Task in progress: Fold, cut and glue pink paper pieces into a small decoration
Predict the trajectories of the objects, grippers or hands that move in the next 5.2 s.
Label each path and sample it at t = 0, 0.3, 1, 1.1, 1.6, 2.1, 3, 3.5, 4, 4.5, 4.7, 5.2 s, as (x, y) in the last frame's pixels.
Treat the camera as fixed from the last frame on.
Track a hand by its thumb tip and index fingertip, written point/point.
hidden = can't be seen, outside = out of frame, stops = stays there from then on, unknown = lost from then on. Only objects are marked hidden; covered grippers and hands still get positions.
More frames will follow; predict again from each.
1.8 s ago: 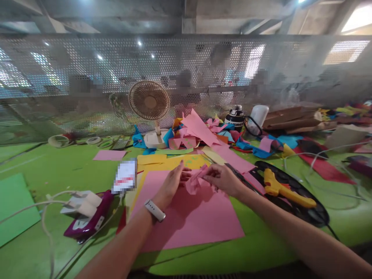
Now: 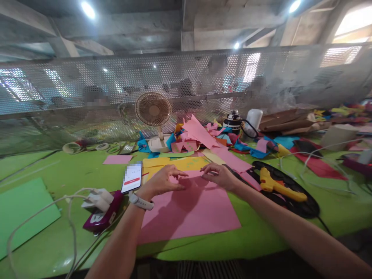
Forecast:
small folded pink paper piece: (194, 177) (191, 179) (189, 185) (189, 185) (189, 185) (189, 185) (192, 186) (191, 186) (183, 190) stops
yellow hot glue gun: (275, 185) (275, 185) (275, 185) (275, 185) (275, 185) (275, 185) (272, 183) (267, 168) (192, 194) stops
left hand: (186, 188)/(188, 177) (183, 185)/(180, 188) (170, 161)/(169, 167) (172, 163)/(169, 170) (171, 164)/(167, 173) (167, 166)/(165, 173) (179, 195)/(181, 187) (178, 196)/(181, 189) (176, 195)/(178, 189) stops
right hand: (203, 177)/(204, 177) (203, 179)/(204, 179) (231, 161)/(231, 164) (235, 162)/(235, 164) (219, 165)/(222, 163) (217, 162)/(220, 165) (278, 193)/(273, 182) (270, 179)/(270, 173) (195, 202)/(201, 198) (194, 202)/(199, 199) stops

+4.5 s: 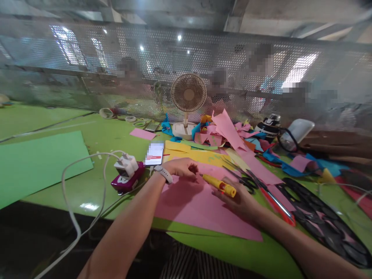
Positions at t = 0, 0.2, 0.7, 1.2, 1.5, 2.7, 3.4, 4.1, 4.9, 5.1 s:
small folded pink paper piece: (202, 180) (202, 180) (202, 180) (202, 180) (212, 172) (220, 163) (218, 164) (209, 172) (207, 175) (207, 175)
yellow hot glue gun: (221, 186) (221, 186) (220, 186) (220, 185) (236, 179) (228, 188) (237, 193) (279, 200) (316, 206) (322, 212)
left hand: (197, 182)/(198, 178) (198, 182)/(198, 178) (197, 181)/(197, 178) (198, 181)/(198, 178) (206, 174)/(205, 173) (210, 169)/(212, 169) (207, 169)/(208, 169) (202, 177)/(200, 176) (199, 178)/(197, 179) (199, 181)/(199, 178)
right hand: (217, 194)/(220, 193) (216, 194)/(220, 194) (215, 194)/(218, 192) (216, 194)/(218, 192) (225, 188)/(227, 189) (230, 192)/(227, 186) (240, 192)/(234, 187) unknown

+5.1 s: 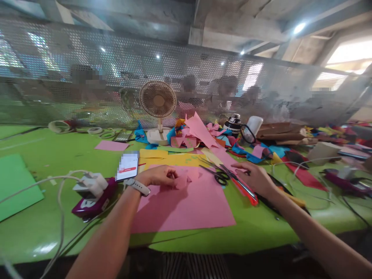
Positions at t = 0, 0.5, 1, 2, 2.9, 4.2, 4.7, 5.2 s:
metal tweezers: (210, 163) (210, 163) (210, 163) (204, 163) (196, 155) (192, 154) stops
left hand: (177, 187)/(178, 184) (161, 149)/(159, 154) (170, 168)/(169, 171) (172, 166)/(170, 169) (172, 165)/(168, 170) stops
right hand: (238, 170)/(233, 167) (181, 161)/(180, 162) (219, 154)/(218, 156) (210, 165)/(215, 166) (192, 154)/(191, 160) (187, 153)/(185, 157) (186, 155)/(185, 158) (189, 153)/(188, 158)

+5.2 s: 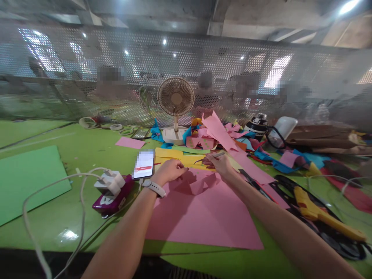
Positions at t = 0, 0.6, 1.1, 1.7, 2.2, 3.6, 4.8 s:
metal tweezers: (210, 157) (211, 158) (208, 158) (208, 157) (209, 156) (216, 152) (214, 153)
left hand: (189, 169)/(184, 173) (190, 170)/(184, 174) (190, 169)/(184, 173) (187, 160)/(187, 162) (187, 158)/(189, 157) (193, 159)/(181, 138) (194, 162)/(184, 139)
right hand: (207, 154)/(204, 159) (207, 154)/(206, 160) (203, 157)/(200, 160) (205, 155)/(201, 158) (204, 156)/(200, 157) (213, 149)/(210, 151) (213, 149)/(211, 153)

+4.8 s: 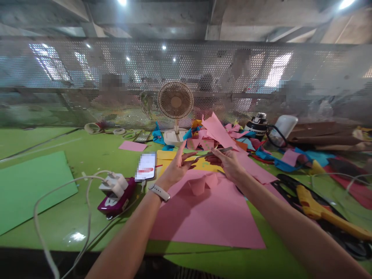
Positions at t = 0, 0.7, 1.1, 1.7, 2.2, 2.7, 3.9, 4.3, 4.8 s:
small folded pink paper piece: (203, 184) (203, 184) (206, 181) (211, 186) stops
metal tweezers: (214, 153) (217, 151) (223, 163) (223, 171) stops
left hand: (194, 163)/(184, 141) (195, 171)/(194, 158) (196, 194)/(192, 190) (198, 193)/(197, 192) (197, 195)/(195, 192) (196, 195)/(194, 193) (199, 186)/(198, 193) (198, 186)/(199, 192) (201, 185)/(202, 190)
right hand: (212, 150)/(210, 154) (216, 147)/(213, 151) (221, 159)/(217, 163) (221, 167)/(216, 173) stops

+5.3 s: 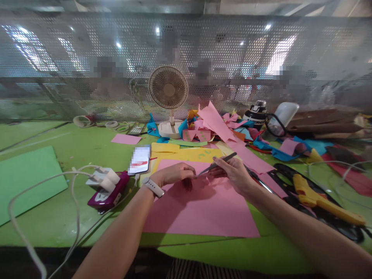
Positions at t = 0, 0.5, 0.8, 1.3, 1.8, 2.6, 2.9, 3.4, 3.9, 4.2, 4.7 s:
small folded pink paper piece: (205, 181) (207, 179) (203, 177) (202, 178) (202, 178) (201, 173) (200, 176) (206, 180) (203, 178) (202, 179) (202, 182)
yellow hot glue gun: (317, 199) (317, 199) (317, 199) (317, 199) (317, 199) (317, 199) (317, 199) (317, 199) (317, 199) (307, 193) (302, 190)
metal tweezers: (218, 163) (224, 155) (214, 166) (215, 168) (216, 168) (217, 167) (217, 166) (212, 158) (224, 167) stops
left hand: (196, 179)/(195, 184) (196, 180)/(193, 185) (196, 179)/(196, 183) (197, 177)/(197, 184) (197, 180)/(196, 183) (202, 165)/(198, 181) (196, 159)/(193, 169) (188, 158)/(183, 167) (192, 196)/(193, 187) (191, 198)/(188, 188) (190, 196)/(193, 180)
right hand: (215, 158)/(212, 166) (224, 151)/(216, 156) (207, 172)/(202, 166) (209, 173)/(204, 169) (209, 173)/(204, 169) (210, 171)/(205, 168) (210, 170)/(206, 167) (216, 169)/(207, 169) (247, 173)/(231, 163) (313, 203)/(301, 187) (303, 199)/(298, 184)

